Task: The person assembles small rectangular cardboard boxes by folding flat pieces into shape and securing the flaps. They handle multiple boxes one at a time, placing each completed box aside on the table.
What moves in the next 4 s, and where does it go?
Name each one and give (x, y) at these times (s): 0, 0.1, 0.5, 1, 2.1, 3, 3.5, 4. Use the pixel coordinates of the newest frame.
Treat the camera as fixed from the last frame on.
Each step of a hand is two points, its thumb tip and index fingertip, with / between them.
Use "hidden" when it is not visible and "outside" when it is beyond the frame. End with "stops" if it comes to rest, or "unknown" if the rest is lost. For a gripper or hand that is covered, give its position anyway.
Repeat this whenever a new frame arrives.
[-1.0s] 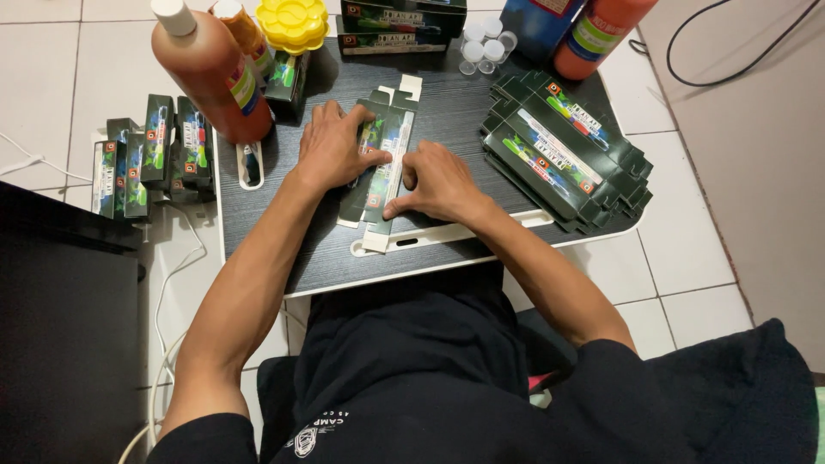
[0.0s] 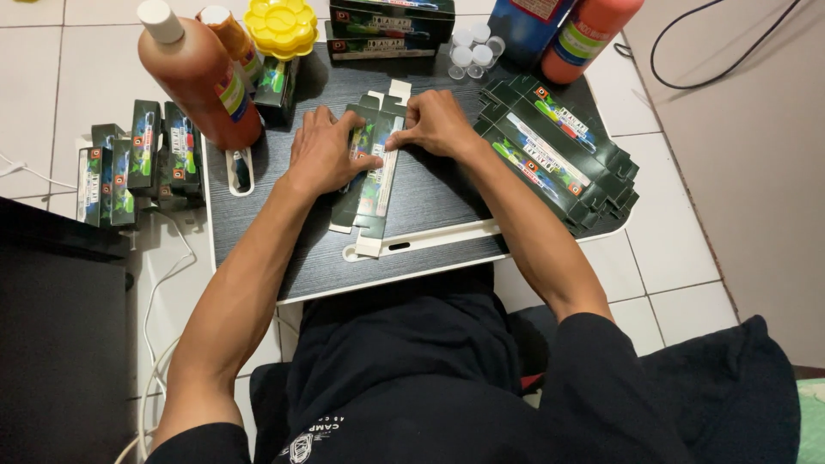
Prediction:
dark green printed cardboard box blank: (374, 168) (374, 168) (374, 168) (376, 166) (381, 158) (375, 135) (366, 140) (379, 139)
left hand: (380, 165)/(360, 124) (380, 165)/(361, 125) (381, 167)/(361, 125) (383, 163)/(359, 126) (396, 184)/(369, 103) (379, 150)/(356, 91) (367, 140)/(354, 102) (388, 149)/(339, 93)
right hand: (385, 149)/(413, 136) (386, 146)/(413, 135) (389, 138)/(416, 132) (389, 121)/(416, 126) (385, 117)/(406, 120) (395, 100)/(419, 61) (396, 115)/(421, 54) (394, 120)/(417, 91)

